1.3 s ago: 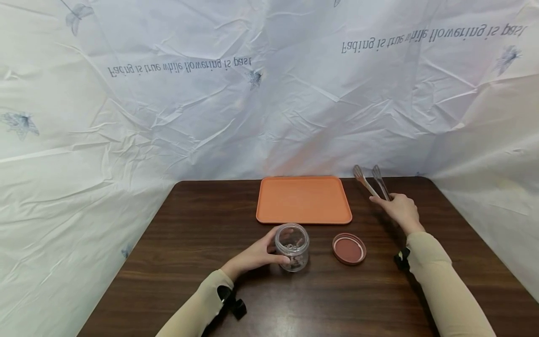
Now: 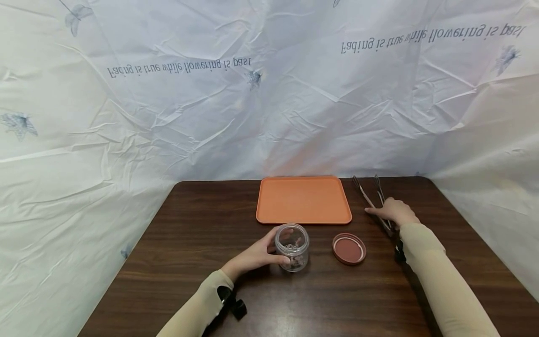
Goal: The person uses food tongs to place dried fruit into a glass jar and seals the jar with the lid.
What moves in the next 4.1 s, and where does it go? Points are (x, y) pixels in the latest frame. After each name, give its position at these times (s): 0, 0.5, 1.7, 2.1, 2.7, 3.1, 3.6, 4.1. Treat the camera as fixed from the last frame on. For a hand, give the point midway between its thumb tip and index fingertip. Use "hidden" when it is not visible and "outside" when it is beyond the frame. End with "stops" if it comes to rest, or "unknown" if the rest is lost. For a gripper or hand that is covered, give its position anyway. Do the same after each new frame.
reddish-brown jar lid: (349, 249) (349, 249) (349, 248) (348, 248) (349, 238) (350, 220) (331, 224) (323, 225)
right hand: (380, 214) (387, 203) (351, 248) (350, 252) (351, 240) (351, 222) (334, 227) (326, 227)

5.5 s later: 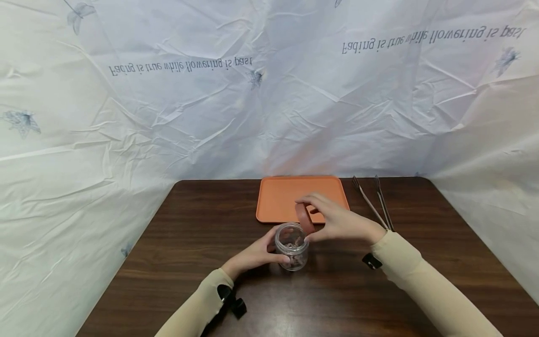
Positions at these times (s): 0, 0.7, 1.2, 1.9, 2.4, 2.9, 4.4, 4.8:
reddish-brown jar lid: (305, 219) (293, 236) (291, 236) (292, 237) (293, 239) stops
right hand: (301, 222) (288, 240) (287, 243) (286, 246) (285, 242) (295, 239) stops

